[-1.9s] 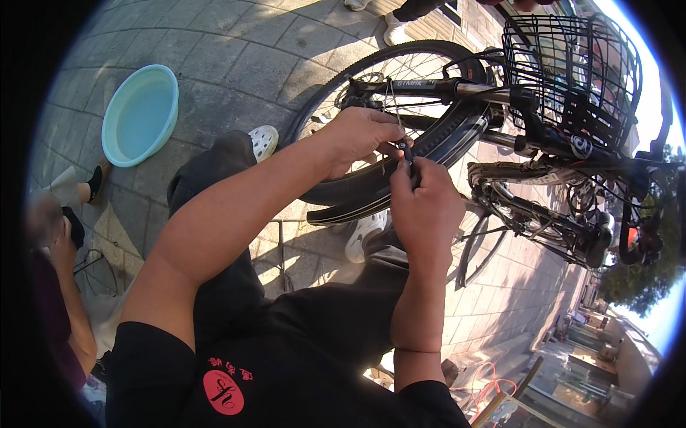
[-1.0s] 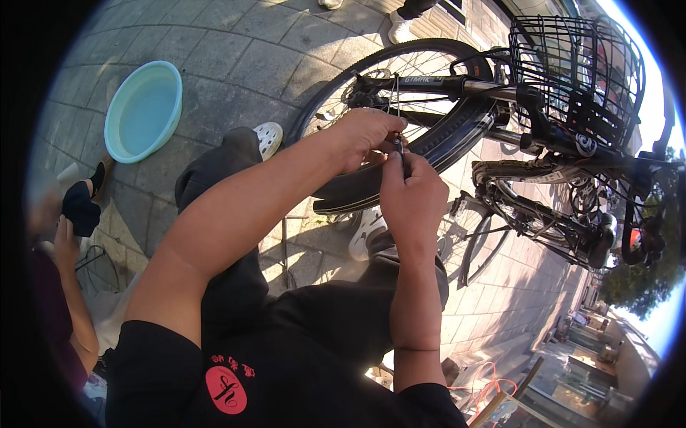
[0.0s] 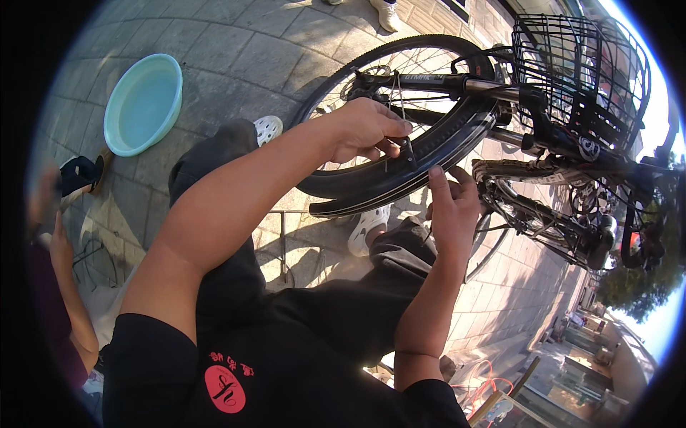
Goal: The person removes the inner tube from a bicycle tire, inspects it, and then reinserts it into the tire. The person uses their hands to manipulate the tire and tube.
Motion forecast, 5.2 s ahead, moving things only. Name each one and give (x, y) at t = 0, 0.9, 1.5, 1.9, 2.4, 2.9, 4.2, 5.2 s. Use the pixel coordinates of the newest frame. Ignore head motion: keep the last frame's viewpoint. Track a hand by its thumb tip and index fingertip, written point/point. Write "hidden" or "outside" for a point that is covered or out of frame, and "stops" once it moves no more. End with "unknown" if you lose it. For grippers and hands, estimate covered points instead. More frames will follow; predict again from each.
black folding hex key tool: (450, 182) (436, 189) (430, 188) (428, 190) (429, 190) (424, 189) (435, 193) (415, 122)
small thin metal wrench: hidden hidden hidden hidden hidden hidden (379, 154) (389, 164)
left hand: (410, 129)/(403, 132) (408, 128)/(398, 132) (407, 125)/(394, 127) (406, 126)/(392, 129) (406, 127)/(392, 128) (397, 125)/(386, 128) (402, 134)/(394, 139) (412, 140)/(407, 144)
right hand: (434, 168)/(444, 176) (415, 174)/(417, 177) (415, 174)/(419, 187) (413, 173)/(418, 191) (414, 172)/(421, 194) (410, 173)/(419, 195) (444, 174)/(428, 165) (406, 126)/(407, 102)

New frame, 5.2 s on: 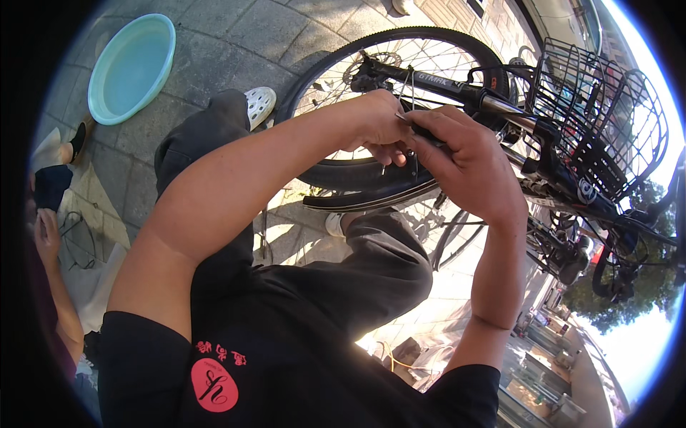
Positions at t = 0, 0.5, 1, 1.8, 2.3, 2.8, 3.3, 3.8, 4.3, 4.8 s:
black folding hex key tool: (427, 133) (456, 115) (441, 130) (431, 126) (423, 131) (424, 139) (425, 147) (425, 155) (428, 140) (428, 127)
small thin metal wrench: (387, 163) (389, 161) (387, 160) (390, 162) (406, 164) (413, 159) (413, 161) (410, 162) (406, 163) (402, 164)
left hand: (415, 142)/(408, 144) (421, 140)/(410, 143) (421, 137)/(411, 140) (414, 138)/(412, 144) (423, 138)/(419, 147) (431, 137)/(429, 144) (432, 135)/(429, 145) (431, 139)/(424, 143) (422, 139)/(420, 150) (419, 143)/(417, 149)
right hand: (417, 136)/(421, 109) (434, 117)/(442, 102) (433, 140)/(445, 140) (424, 134)/(446, 140) (416, 141)/(430, 140) (434, 152)/(429, 135) (427, 143)/(441, 128) (422, 147)/(429, 126) (435, 117)/(422, 105) (417, 153)/(437, 126)

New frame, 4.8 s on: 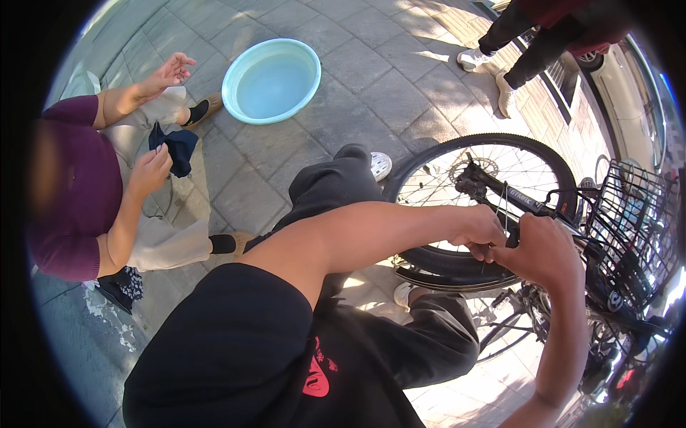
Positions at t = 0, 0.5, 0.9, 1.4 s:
black folding hex key tool: (513, 236) (512, 235) (512, 234) (529, 249)
right hand: (501, 254)/(520, 237) (507, 262)/(508, 246) (510, 236)/(509, 228) (515, 214)/(503, 213)

